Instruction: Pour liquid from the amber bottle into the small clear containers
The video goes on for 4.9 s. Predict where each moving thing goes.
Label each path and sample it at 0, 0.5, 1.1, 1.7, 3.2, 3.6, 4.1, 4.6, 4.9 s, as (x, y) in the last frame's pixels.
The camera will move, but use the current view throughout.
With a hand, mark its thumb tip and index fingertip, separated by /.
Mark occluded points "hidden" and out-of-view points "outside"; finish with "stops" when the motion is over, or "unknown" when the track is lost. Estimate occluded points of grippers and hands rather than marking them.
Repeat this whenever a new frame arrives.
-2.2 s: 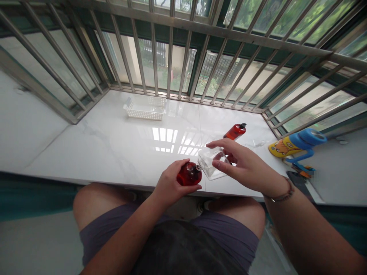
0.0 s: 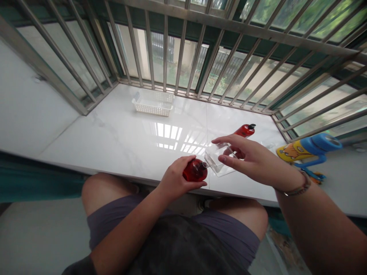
amber bottle: (195, 171) (195, 171) (195, 171) (194, 171) (191, 169) (189, 169) (170, 160) (186, 151) (202, 140)
clear square bottle: (219, 159) (217, 159) (217, 159) (216, 159) (228, 157) (225, 159) (231, 170) (229, 168) (223, 168)
left hand: (206, 185)/(197, 158) (205, 185)/(197, 157) (205, 185)/(196, 157) (205, 185)/(196, 157) (201, 182)/(192, 156) (199, 180)/(190, 155) (177, 166)/(167, 148) (192, 158)/(184, 141) (208, 149)/(201, 133)
right hand: (219, 158)/(213, 144) (217, 160)/(211, 144) (216, 160)/(210, 144) (213, 161)/(207, 144) (243, 150)/(229, 146) (240, 160)/(231, 150) (236, 174)/(234, 167) (226, 173)/(238, 166) (222, 173)/(233, 164)

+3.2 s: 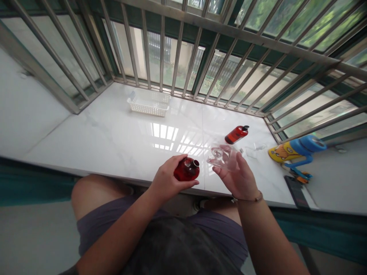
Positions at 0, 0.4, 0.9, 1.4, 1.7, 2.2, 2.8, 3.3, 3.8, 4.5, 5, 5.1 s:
amber bottle: (186, 170) (184, 170) (164, 161) (181, 152) (197, 142) (189, 137) (182, 149) stops
clear square bottle: (222, 157) (219, 160) (225, 171) (224, 169) (218, 169) (214, 166) stops
white pump top: hidden (240, 156) (240, 156) (240, 156) (240, 156) (240, 156) (240, 156) (240, 156) (245, 151) (237, 158) (228, 160) (226, 160)
left hand: (196, 182)/(188, 157) (194, 181)/(186, 156) (173, 167)/(163, 149) (188, 159)/(179, 142) (203, 150)/(197, 134) (197, 143)/(189, 130) (189, 155)/(181, 141) (166, 156)/(162, 147) (117, 195)/(117, 192) (118, 193)/(115, 192) stops
right hand: (237, 151)/(223, 147) (234, 161)/(226, 151) (230, 174)/(228, 167) (220, 174)/(232, 167) (217, 174)/(228, 165) (216, 173)/(223, 163) (241, 168)/(238, 165) (247, 161)/(239, 156) (249, 156)/(245, 151) (230, 160)/(232, 157) (221, 163)/(225, 156) (222, 163)/(224, 157)

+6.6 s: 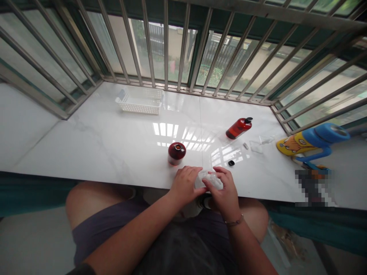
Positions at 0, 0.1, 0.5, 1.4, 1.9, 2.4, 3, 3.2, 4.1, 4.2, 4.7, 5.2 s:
clear square bottle: (202, 180) (202, 180) (202, 180) (202, 180) (202, 179) (202, 179) (203, 180) (202, 180) (205, 179) (205, 178) (215, 168) (219, 161)
white pump top: (214, 180) (213, 180) (213, 179) (211, 179) (210, 179) (210, 178) (209, 178) (211, 181) (212, 180) (213, 179) (221, 163) (224, 157)
left hand: (206, 188)/(203, 170) (205, 187)/(203, 170) (207, 188)/(202, 170) (204, 186)/(202, 170) (203, 187)/(203, 170) (204, 186)/(202, 170) (204, 187)/(203, 170) (206, 189)/(203, 171) (207, 189)/(204, 171) (207, 188)/(204, 170) (196, 182)/(194, 173) (183, 159)/(172, 140)
right hand: (205, 179)/(209, 174) (204, 180)/(208, 174) (207, 181)/(209, 174) (204, 181)/(210, 171) (205, 186)/(211, 174) (205, 186)/(214, 180) (206, 185)/(214, 178) (208, 184)/(216, 175) (208, 180)/(220, 190) (208, 179)/(219, 190) (214, 167)/(219, 174) (229, 163)/(235, 159)

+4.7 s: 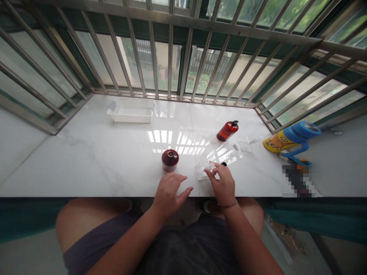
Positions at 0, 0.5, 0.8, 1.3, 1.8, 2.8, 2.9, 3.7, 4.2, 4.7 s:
amber bottle: (170, 160) (170, 159) (170, 161) (179, 175) (180, 177) (182, 176) (182, 176) (183, 177) (181, 179) (177, 172)
clear square bottle: (204, 173) (206, 165) stops
black bottle cap: (224, 164) (224, 164) (228, 167) (199, 179) (182, 176) (183, 176) (182, 175) (183, 176) (182, 176) (181, 166)
left hand: (190, 188)/(187, 178) (177, 166)/(165, 148) (177, 166)/(168, 151) (186, 183)/(178, 164) (183, 182)/(180, 165) (187, 183)/(180, 165) (187, 183)/(180, 165) (188, 184)/(181, 167) (185, 185)/(181, 167) (164, 197)/(160, 183)
right hand: (206, 171)/(212, 177) (222, 165)/(227, 160) (225, 168)/(227, 164) (200, 183)/(198, 176) (184, 179)/(179, 173) (186, 180)/(191, 164) (185, 182)/(189, 165) (185, 184)/(189, 169) (183, 179)/(191, 186) (182, 169)/(186, 178)

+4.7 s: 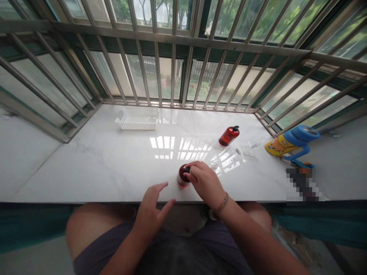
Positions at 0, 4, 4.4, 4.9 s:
amber bottle: (183, 176) (192, 131) stops
black bottle cap: (187, 170) (195, 123) stops
small crumpled white tissue: (239, 151) (198, 183) (172, 209) (172, 213)
left hand: (171, 200)/(168, 187) (129, 205)/(127, 209) (171, 207)/(169, 207) (169, 212)/(168, 214)
right hand: (188, 173)/(193, 181) (203, 182)/(206, 191) (176, 206)/(176, 210) (175, 210)/(174, 214)

